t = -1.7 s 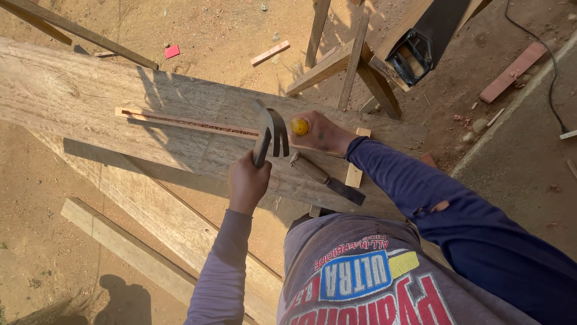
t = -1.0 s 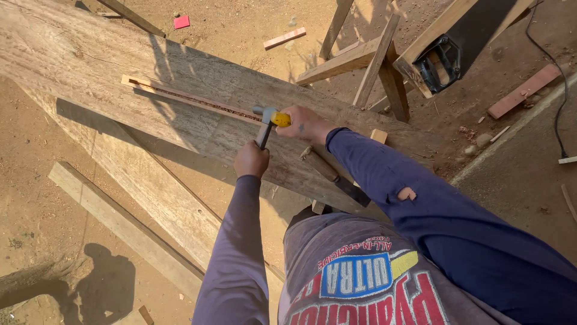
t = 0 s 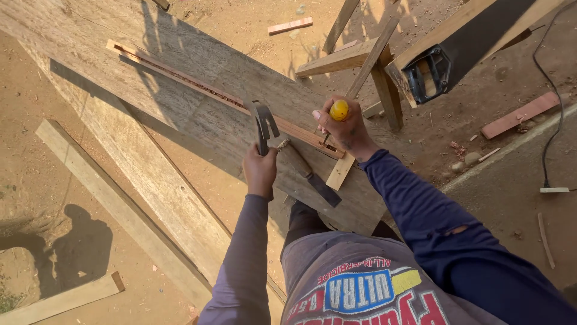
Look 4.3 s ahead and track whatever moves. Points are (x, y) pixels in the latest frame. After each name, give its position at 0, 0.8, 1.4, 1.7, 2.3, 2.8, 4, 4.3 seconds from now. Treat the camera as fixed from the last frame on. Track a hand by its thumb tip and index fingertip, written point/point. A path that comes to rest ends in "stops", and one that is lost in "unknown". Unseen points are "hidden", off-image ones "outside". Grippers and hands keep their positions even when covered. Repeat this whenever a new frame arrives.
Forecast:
claw hammer: (262, 132) (289, 214) (295, 210) stops
yellow-handled chisel: (340, 111) (298, 107) (298, 116) (295, 115) stops
left hand: (273, 148)/(265, 155) (304, 230)/(302, 238) (307, 229)/(301, 236) (307, 229)/(302, 235) (309, 229)/(304, 233) stops
right hand: (317, 115)/(325, 120) (283, 121)/(294, 120) (283, 125)/(297, 128) (280, 124)/(295, 127) stops

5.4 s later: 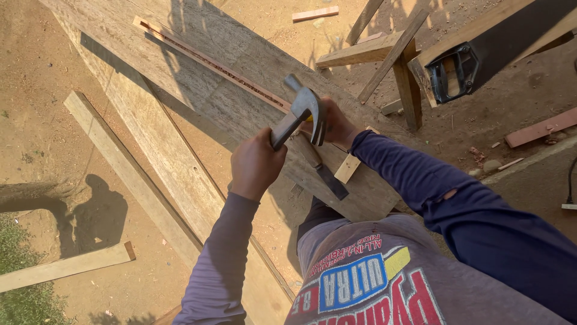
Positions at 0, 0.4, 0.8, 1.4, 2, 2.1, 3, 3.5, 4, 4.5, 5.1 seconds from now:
claw hammer: (296, 116) (284, 98) (290, 105) (274, 104) (265, 114) (267, 125) (297, 198) (311, 239) (313, 226) (306, 201) (291, 196)
yellow-handled chisel: (309, 117) (316, 105) (300, 109) (306, 105) (285, 88) (281, 85) (349, 131) (348, 148) (368, 150) (359, 148) (374, 109)
left hand: (283, 148)/(273, 147) (275, 132)/(264, 134) (277, 138)/(268, 141) (273, 135)/(263, 140) (272, 140)/(267, 147) (278, 149)/(271, 156) (309, 217)/(303, 222) (328, 255)/(324, 262) (321, 245)/(317, 249) (315, 223)/(308, 230) (305, 212)/(303, 219)
right hand: (298, 126)/(302, 118) (297, 112)/(303, 112) (293, 114)/(300, 115) (292, 114)/(295, 113) (276, 99)/(284, 100) (274, 95)/(284, 97) (344, 139)/(340, 123) (356, 155)/(331, 128) (363, 155)/(367, 131) (355, 156)/(364, 146) (353, 120)/(365, 123)

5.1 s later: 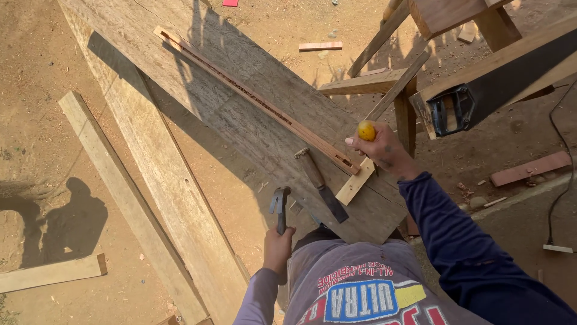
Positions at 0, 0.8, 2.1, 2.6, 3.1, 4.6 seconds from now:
claw hammer: (281, 209) (289, 210) (290, 208) (274, 134) (294, 110) (299, 145)
yellow-handled chisel: (366, 132) (333, 119) (327, 118) (320, 123) stops
left hand: (293, 226)/(291, 233) (298, 229)/(293, 237) (298, 228)/(294, 236) (276, 157)/(264, 163) (283, 137)/(270, 140) (291, 166)/(278, 171)
right hand: (347, 140)/(358, 143) (313, 123)/(325, 131) (307, 123)/(320, 128) (304, 129)/(315, 132) stops

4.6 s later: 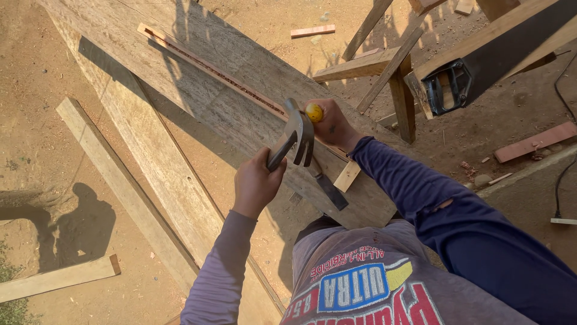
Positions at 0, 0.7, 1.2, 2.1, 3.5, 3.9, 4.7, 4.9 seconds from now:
claw hammer: (293, 138) (293, 137) (293, 137) (293, 138) (295, 112) (274, 92) (289, 114) (278, 106)
left hand: (285, 160)/(272, 166) (285, 160)/(272, 167) (286, 160)/(273, 167) (287, 160)/(273, 167) (279, 139)/(267, 146) (266, 123)/(252, 131) (271, 141)/(264, 144) (270, 136)/(261, 141)

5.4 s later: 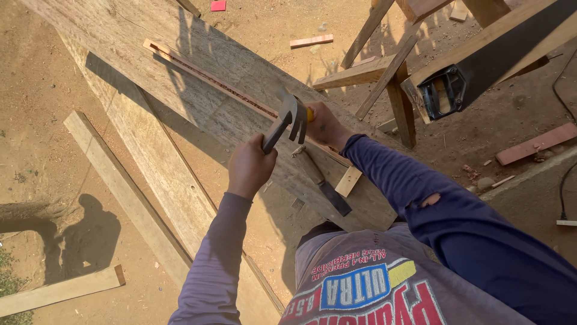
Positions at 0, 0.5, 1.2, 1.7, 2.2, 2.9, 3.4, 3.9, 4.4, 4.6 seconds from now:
claw hammer: (286, 120) (293, 157) (292, 153) stops
yellow-handled chisel: (309, 114) (352, 143) (351, 123) (326, 116) (316, 115) (316, 115) (316, 114) (319, 112) (313, 116) (307, 116)
left hand: (273, 150)/(265, 154) (296, 177)/(289, 182) (299, 172)/(293, 176) stops
right hand: (292, 124)/(299, 127) (333, 153)/(343, 152) (331, 132)/(341, 136) (309, 121)/(319, 127) (300, 121)/(313, 126) (299, 120)/(312, 126) (301, 120)/(314, 125) (302, 119)/(315, 123) (297, 123)/(309, 127) (291, 123)/(305, 125)

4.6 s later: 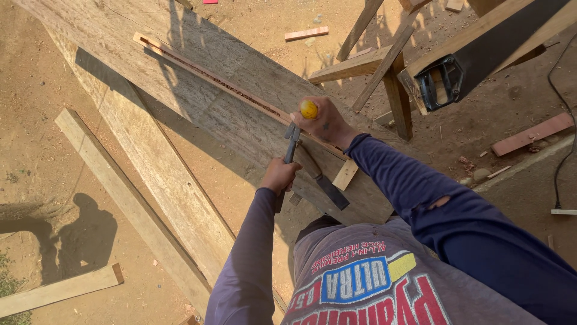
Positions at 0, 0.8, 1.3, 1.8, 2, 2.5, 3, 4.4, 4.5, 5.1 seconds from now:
claw hammer: (291, 146) (283, 107) (251, 90) (254, 93) (282, 115) (282, 118) (283, 141) stops
yellow-handled chisel: (309, 109) (303, 112) (300, 114) (298, 114) (300, 114) (306, 114) (345, 130) (314, 112) stops
left hand: (299, 165)/(294, 169) (263, 128)/(254, 133) (249, 120)/(242, 121) (259, 129)/(250, 132) (268, 143)/(259, 144) (268, 143)/(260, 145) (285, 161)/(278, 164) (289, 163)/(284, 166) stops
right hand: (292, 116)/(307, 119) (289, 121)/(294, 125) (287, 121)/(301, 124) (285, 122)/(299, 124) (287, 123)/(291, 123) (288, 124)/(292, 122) (325, 138)/(335, 140) (298, 118)/(315, 122) stops

